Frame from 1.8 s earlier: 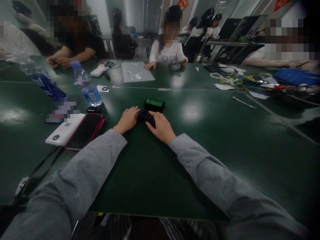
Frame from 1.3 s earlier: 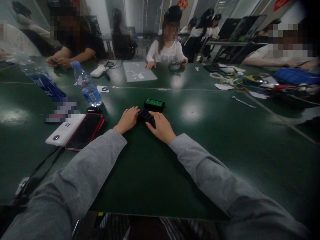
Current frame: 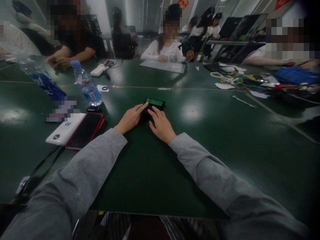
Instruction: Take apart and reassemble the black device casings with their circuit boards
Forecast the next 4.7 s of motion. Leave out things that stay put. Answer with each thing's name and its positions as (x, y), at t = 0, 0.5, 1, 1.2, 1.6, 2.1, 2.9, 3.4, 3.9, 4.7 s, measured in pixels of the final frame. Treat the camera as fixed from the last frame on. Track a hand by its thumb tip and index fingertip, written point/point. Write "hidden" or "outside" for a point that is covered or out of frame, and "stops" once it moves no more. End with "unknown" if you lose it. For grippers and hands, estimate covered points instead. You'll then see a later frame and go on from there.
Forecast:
black casing with green circuit board: (155, 104) (155, 104) (155, 104) (155, 104) (155, 104) (155, 104) (155, 104) (155, 104) (157, 109) (157, 112)
left hand: (139, 115)/(147, 103) (140, 116)/(147, 104) (145, 114)/(143, 106) (146, 116)/(143, 105) (146, 121)/(145, 107) (147, 118)/(145, 107) (139, 117)/(142, 112) stops
right hand: (151, 122)/(147, 110) (156, 113)/(154, 111) (151, 117)/(151, 111) (151, 118)/(150, 111) (149, 122)/(147, 113) (152, 120)/(154, 110) (145, 126)/(143, 117) (160, 112)/(159, 106) (165, 110)/(162, 109) (161, 113)/(158, 114)

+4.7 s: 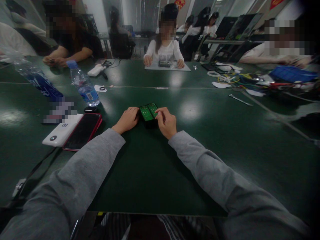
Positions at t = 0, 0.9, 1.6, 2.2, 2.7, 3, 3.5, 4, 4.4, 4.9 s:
left hand: (138, 115)/(141, 111) (149, 121)/(154, 112) (149, 122)/(153, 113) (148, 121)/(151, 114) stops

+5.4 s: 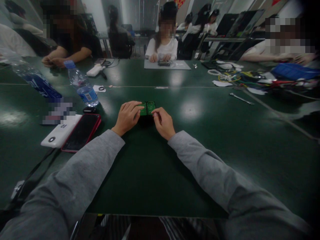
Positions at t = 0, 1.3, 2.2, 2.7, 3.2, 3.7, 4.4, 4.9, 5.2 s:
left hand: (139, 111)/(144, 108) (135, 115)/(137, 111) stops
right hand: (155, 114)/(152, 114) (155, 114)/(152, 114) (146, 122)/(144, 117) (144, 123)/(148, 119) (145, 123)/(147, 120) (146, 122)/(148, 119) (148, 121)/(147, 118) stops

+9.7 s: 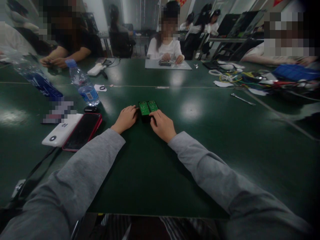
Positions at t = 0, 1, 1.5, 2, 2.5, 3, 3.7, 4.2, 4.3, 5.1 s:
right hand: (152, 119)/(150, 116) (155, 117)/(153, 113) (154, 117)/(158, 106) (165, 116)/(163, 103) (161, 113)/(163, 105) (161, 115)/(157, 107) (164, 115)/(159, 105) (158, 117)/(154, 109) stops

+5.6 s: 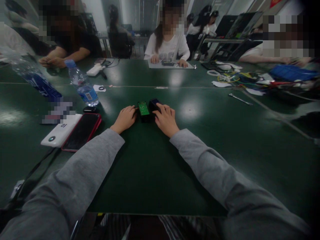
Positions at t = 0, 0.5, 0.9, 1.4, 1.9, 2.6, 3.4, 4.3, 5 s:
right hand: (157, 117)/(153, 113) (157, 117)/(153, 113) (157, 117)/(153, 113) (157, 117)/(154, 113) (157, 117)/(153, 113) (157, 117)/(153, 111) (158, 114)/(160, 105) (156, 114)/(152, 110) (158, 110)/(159, 103)

